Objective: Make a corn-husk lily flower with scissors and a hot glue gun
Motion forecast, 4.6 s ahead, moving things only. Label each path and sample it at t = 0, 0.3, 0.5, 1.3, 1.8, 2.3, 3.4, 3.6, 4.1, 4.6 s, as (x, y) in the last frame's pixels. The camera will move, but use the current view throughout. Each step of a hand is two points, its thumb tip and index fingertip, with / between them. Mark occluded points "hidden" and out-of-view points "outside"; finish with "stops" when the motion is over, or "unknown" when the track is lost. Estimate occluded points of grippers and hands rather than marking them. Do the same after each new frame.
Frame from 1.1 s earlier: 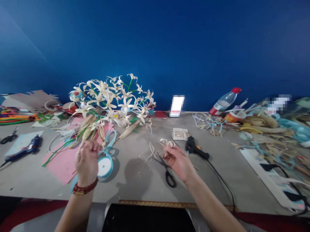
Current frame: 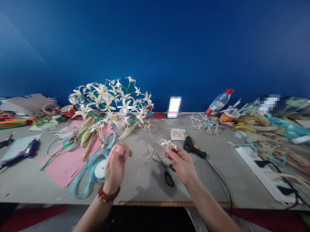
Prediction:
small white corn-husk lily flower: (168, 145) (166, 145) (166, 147) (171, 148) (172, 143) (173, 146) (168, 152) (173, 151) (175, 143) (176, 146)
left hand: (119, 146)/(121, 156) (120, 139)/(122, 150) (144, 142)/(144, 141) (154, 142)/(154, 148) (53, 156)/(68, 168) (129, 147)/(126, 148) (161, 151)/(163, 149) (152, 149)/(150, 151) (96, 144)/(95, 154) (125, 143)/(119, 147)
right hand: (167, 149)/(169, 151) (167, 150)/(168, 152) (168, 151)/(168, 152) (172, 152)/(172, 153) (173, 147)/(174, 150) (173, 151)/(173, 152) (168, 158)/(167, 160) (173, 157)/(171, 158) (175, 147)/(176, 148) (175, 150)/(176, 152)

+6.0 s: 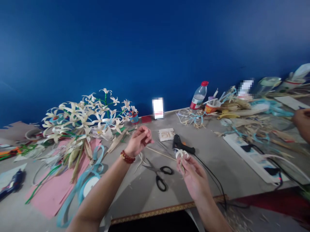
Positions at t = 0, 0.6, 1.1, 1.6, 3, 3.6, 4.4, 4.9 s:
small white corn-husk lily flower: (182, 154) (174, 151) (176, 155) (180, 155) (171, 149) (160, 153) (145, 158) (142, 158)
right hand: (183, 161)/(183, 160) (174, 157)/(176, 157) (177, 160)/(178, 160) (181, 162)/(182, 163) (172, 154)/(171, 155) (161, 158)/(161, 160) (145, 164)/(147, 162) (142, 162)/(144, 162)

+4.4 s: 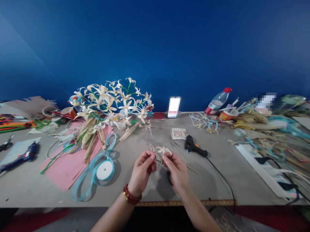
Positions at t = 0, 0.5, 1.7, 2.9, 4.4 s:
small white corn-husk lily flower: (163, 151) (160, 151) hidden (134, 150) (134, 150)
left hand: (155, 155)/(154, 157) (150, 158)/(147, 158) (121, 147)/(140, 144) (120, 155)/(149, 149) (144, 183)/(147, 179)
right hand: (164, 157)/(164, 156) (161, 155)/(161, 156) (157, 143)/(153, 145) (154, 161)/(156, 162) (153, 167)/(152, 169)

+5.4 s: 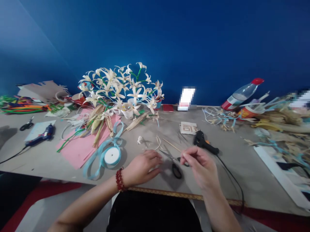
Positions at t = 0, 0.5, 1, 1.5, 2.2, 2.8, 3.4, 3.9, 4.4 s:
small white corn-husk lily flower: (140, 140) (140, 140) (140, 140) (140, 140) (140, 140) (140, 140) (138, 138) (165, 145) (170, 159)
left hand: (162, 171)/(164, 165) (165, 165)/(168, 155) (164, 161)/(171, 159) (144, 143)/(144, 156) (105, 160)/(101, 176) unknown
right hand: (184, 154)/(184, 156) (171, 159)/(172, 162) (172, 160)/(171, 146) (179, 156)/(174, 143) (186, 152)/(181, 149) (176, 137)/(173, 129) (144, 137)/(145, 138) (162, 148)/(165, 148) (163, 157)/(165, 156)

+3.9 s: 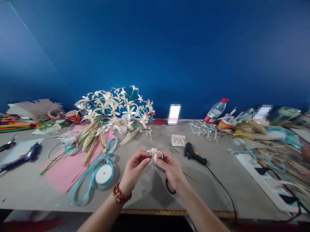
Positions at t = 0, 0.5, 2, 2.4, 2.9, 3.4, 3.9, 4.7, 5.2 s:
small white corn-husk lily flower: (155, 154) (159, 166) (155, 157) (153, 155) (149, 155) (149, 153) (149, 152) (146, 150) (145, 154)
left hand: (150, 159)/(150, 157) (152, 165)/(152, 161) (151, 162)/(150, 159) (149, 160)/(148, 158) (148, 160)/(146, 158) (148, 158)/(148, 159) (149, 157)/(149, 158) (148, 159)/(146, 158) (148, 160)/(147, 161)
right hand: (154, 159)/(157, 160) (156, 168)/(158, 167) (153, 169)/(153, 170) (152, 167)/(154, 169) (153, 166)/(153, 170) (152, 169)/(154, 169) (151, 167)/(152, 171) (154, 165)/(152, 165) (155, 167)/(153, 169)

